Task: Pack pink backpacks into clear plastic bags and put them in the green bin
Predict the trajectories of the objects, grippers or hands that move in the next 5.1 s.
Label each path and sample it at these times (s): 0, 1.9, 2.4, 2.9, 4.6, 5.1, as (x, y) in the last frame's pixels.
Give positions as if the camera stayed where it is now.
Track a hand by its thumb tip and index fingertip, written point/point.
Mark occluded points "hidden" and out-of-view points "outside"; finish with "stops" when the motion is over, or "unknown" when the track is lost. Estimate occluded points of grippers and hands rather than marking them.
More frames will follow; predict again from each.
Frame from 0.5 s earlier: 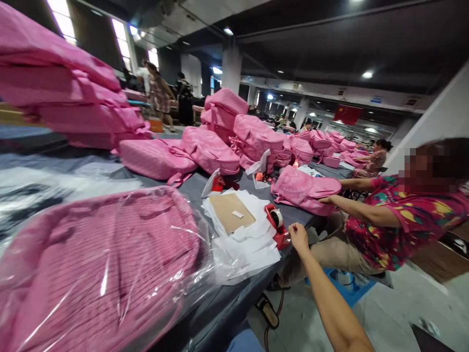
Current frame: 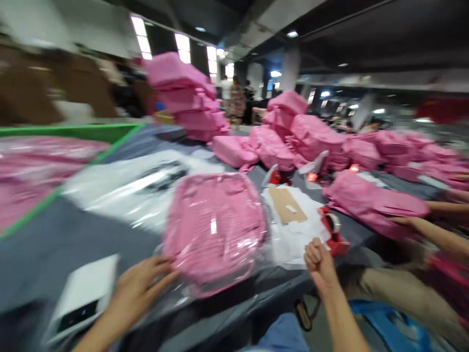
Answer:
pink backpack in clear plastic bag: (216, 230) (236, 194) (137, 203) outside stops
pink backpack: (271, 147) (271, 147) (271, 147) (271, 147) hidden (265, 158)
left hand: (185, 265)/(182, 270) (206, 239)/(196, 216) unknown

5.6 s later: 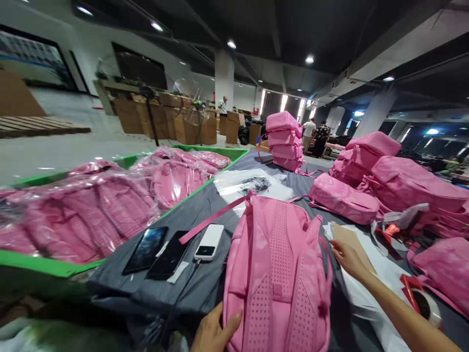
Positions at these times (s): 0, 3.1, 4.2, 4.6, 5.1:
pink backpack: (278, 279) (272, 250) (277, 238) (280, 239) (275, 248)
left hand: (237, 306)/(234, 314) (269, 198)/(271, 195) (321, 219)/(326, 220) (306, 253)/(299, 261) (275, 219)/(269, 217)

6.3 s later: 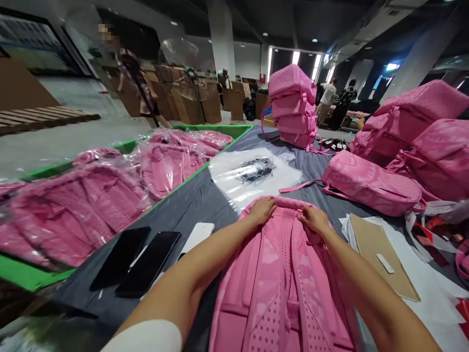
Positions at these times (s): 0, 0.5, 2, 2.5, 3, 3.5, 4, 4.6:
pink backpack: (282, 284) (285, 271) hidden (279, 215) (297, 242) (285, 263) (279, 288) (288, 258)
left hand: (278, 208)/(277, 206) (283, 224)/(278, 210) unknown
right hand: (299, 214)/(301, 211) (310, 209)/(307, 207) unknown

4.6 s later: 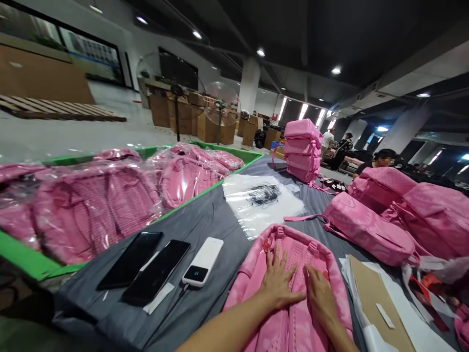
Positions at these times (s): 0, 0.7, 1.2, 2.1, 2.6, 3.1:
pink backpack: (289, 293) (287, 275) (283, 270) (292, 324) (287, 333) (287, 333)
clear plastic bag: (258, 200) (258, 200) (261, 198) (293, 251) (288, 250) (290, 258)
left hand: (307, 293)/(298, 262) (297, 298)/(295, 258) (299, 280)/(294, 256) (239, 273)/(238, 247) (249, 265)/(249, 259) (249, 256)/(249, 258)
right hand: (309, 273)/(303, 263) (262, 220)/(267, 222) (279, 200)/(279, 205) (249, 248)/(252, 252) (301, 263)/(302, 265) (315, 261)/(311, 260)

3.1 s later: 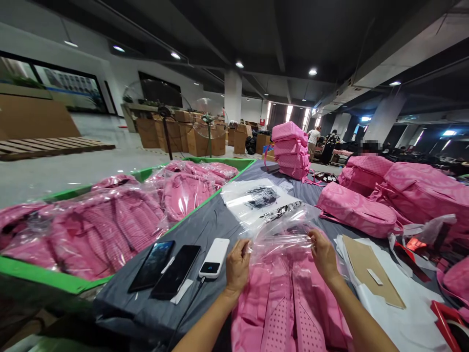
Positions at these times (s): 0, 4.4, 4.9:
clear plastic bag: (282, 235) (295, 267) (302, 276)
left hand: (251, 242)/(252, 245) (220, 286)/(220, 286) (323, 315)/(326, 335)
right hand: (306, 238)/(304, 239) (363, 316)/(362, 321) (369, 342)/outside

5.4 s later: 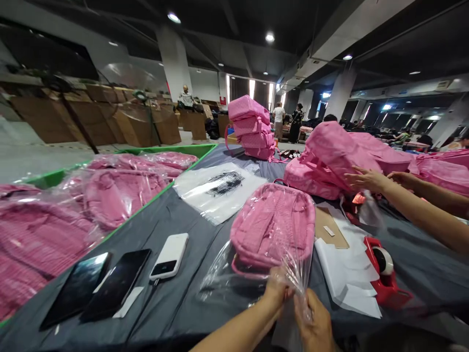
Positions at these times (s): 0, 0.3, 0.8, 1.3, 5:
clear plastic bag: (267, 244) (275, 238) stops
white tissue paper sheet: (287, 330) (287, 330) (296, 289) (301, 302) hidden
left hand: (292, 257)/(287, 280) (281, 262)/(279, 268) (289, 297)/(285, 294) (283, 304)/(292, 293) (230, 273)/(234, 261)
right hand: (297, 306)/(294, 314) (338, 310)/(348, 326) (297, 311)/(301, 283) outside/(296, 315) unknown

